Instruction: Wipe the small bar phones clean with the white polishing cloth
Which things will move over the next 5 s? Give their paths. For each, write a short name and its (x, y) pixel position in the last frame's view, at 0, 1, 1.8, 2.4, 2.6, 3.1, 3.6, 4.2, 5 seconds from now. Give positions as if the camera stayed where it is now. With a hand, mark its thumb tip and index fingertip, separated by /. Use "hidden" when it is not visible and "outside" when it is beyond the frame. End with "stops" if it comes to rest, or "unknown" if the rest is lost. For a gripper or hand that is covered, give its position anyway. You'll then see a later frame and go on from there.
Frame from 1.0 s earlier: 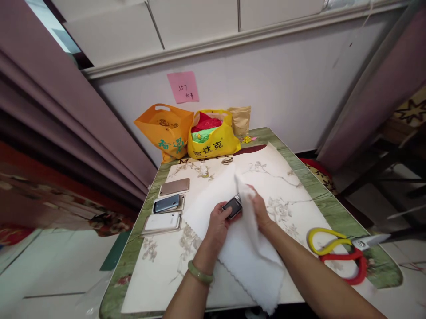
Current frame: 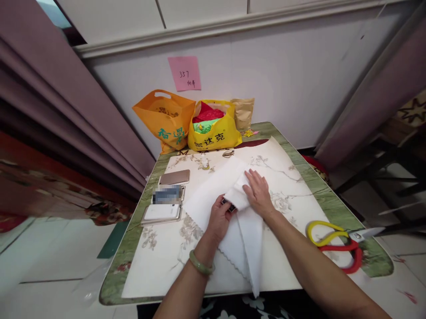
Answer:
small silver and black bar phone: (230, 206) (229, 207) (232, 202) (232, 201) (233, 200) (232, 200) (229, 201) (241, 210) (228, 201)
left hand: (232, 202)/(229, 196) (233, 202)/(230, 194) (232, 202)/(231, 194) (230, 201)/(230, 194) (231, 202)/(231, 194) (232, 202)/(232, 194) (226, 199)/(229, 195) (234, 204)/(236, 202) (228, 200)/(227, 196)
right hand: (251, 184)/(248, 174) (241, 192)/(244, 180) (242, 188)/(243, 183) (243, 188)/(244, 185) (245, 185)/(246, 190) (246, 184)/(247, 192) (261, 184)/(247, 178) (242, 194)/(243, 189) (260, 182)/(259, 180)

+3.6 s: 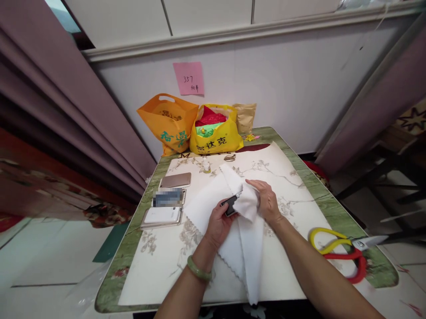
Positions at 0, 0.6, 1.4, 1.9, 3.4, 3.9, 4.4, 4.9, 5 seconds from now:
small silver and black bar phone: (232, 206) (243, 215) (230, 206) (231, 204) (231, 201) (232, 200) (232, 200) (231, 201) (226, 208)
left hand: (229, 203)/(231, 199) (237, 208)/(238, 206) (230, 204)/(229, 200) (231, 203)/(230, 199) (225, 200)/(229, 196) (222, 199)/(230, 196) stops
right hand: (263, 189)/(249, 182) (243, 198)/(245, 193) (262, 186)/(261, 184) (243, 202)/(245, 201) (242, 200)/(236, 191) (237, 205)/(236, 187) (236, 206)/(236, 187) (235, 207)/(235, 188) (229, 221)/(225, 198)

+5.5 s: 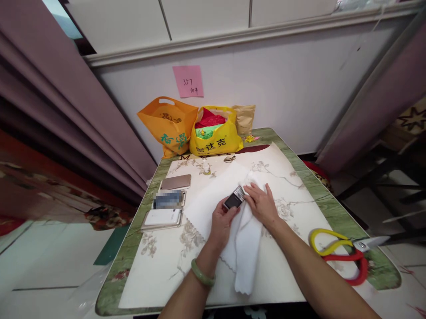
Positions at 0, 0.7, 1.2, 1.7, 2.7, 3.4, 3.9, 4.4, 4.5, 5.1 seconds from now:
small silver and black bar phone: (234, 199) (236, 205) (236, 205) (235, 201) (225, 211) (231, 200) (234, 202) (237, 203) (238, 203) (229, 203)
left hand: (235, 208)/(231, 198) (236, 212)/(237, 204) (235, 211)/(235, 205) (232, 208)/(230, 205) (233, 211)/(218, 197) (231, 209)/(221, 196) unknown
right hand: (246, 195)/(243, 187) (243, 199)/(238, 189) (244, 198)/(238, 189) (249, 194)/(245, 186) (233, 217)/(223, 209) (242, 199)/(241, 187) (238, 212)/(228, 205) (251, 193)/(247, 187) (252, 192)/(247, 189) (247, 198)/(240, 192)

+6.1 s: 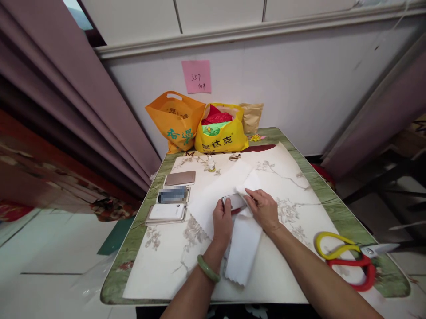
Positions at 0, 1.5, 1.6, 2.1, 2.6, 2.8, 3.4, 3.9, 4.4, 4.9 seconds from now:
small silver and black bar phone: (233, 202) (243, 212) (243, 214) (236, 209) (234, 205) (234, 204) (237, 200) (239, 205) (238, 197) (239, 200)
white polishing cloth: (240, 227) (243, 234) (243, 234) (242, 232) (242, 230) (245, 228) (252, 227) (246, 229) (242, 231) (243, 238)
left hand: (229, 200)/(231, 204) (247, 209)/(246, 205) (248, 209)/(248, 207) (234, 199)/(242, 201) (230, 197)/(238, 197) (230, 197)/(237, 196) (234, 192)/(242, 192) (229, 188)/(243, 187) stops
right hand: (249, 195)/(247, 190) (251, 196)/(247, 189) (248, 199)/(242, 190) (249, 196)/(245, 189) (251, 195)/(249, 192) (269, 188)/(269, 186) (302, 187)/(298, 185) (256, 196)/(249, 190) (236, 208)/(238, 187) (236, 220)/(237, 195)

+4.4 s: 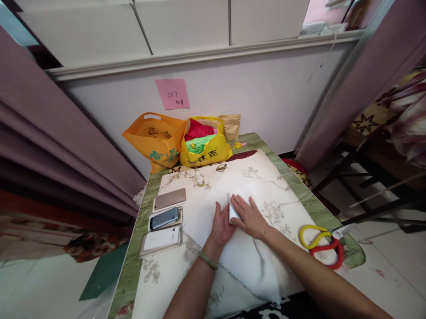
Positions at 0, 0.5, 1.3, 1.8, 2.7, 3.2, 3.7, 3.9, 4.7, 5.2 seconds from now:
white polishing cloth: (241, 243) (242, 250) (242, 248) (243, 254) (241, 245) (239, 255) (243, 247) (239, 258) (243, 247) (243, 244)
left hand: (221, 201)/(236, 200) (221, 202)/(236, 201) (224, 203)/(235, 200) (231, 209)/(234, 204) (236, 211)/(236, 200) (231, 206)/(238, 204) (232, 209)/(234, 205) (232, 209)/(236, 206) (231, 208)/(237, 214) (230, 208)/(235, 206)
right hand: (232, 221)/(230, 201) (234, 234)/(231, 210) (233, 220)/(232, 199) (238, 245)/(230, 220) (240, 210)/(234, 195) (237, 246)/(233, 221) (236, 221)/(236, 200) (234, 248)/(232, 219) (240, 215)/(234, 207) (258, 206)/(256, 199)

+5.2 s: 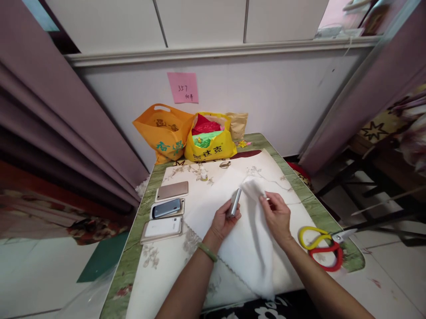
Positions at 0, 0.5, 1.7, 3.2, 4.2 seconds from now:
left hand: (232, 203)/(236, 201) (233, 205)/(234, 207) (231, 200)/(234, 201) (234, 204)/(233, 201) (242, 205)/(239, 209)
right hand: (260, 201)/(258, 196) (233, 214)/(228, 208) (238, 203)/(237, 200) (240, 204)/(241, 202) (243, 200)/(239, 196)

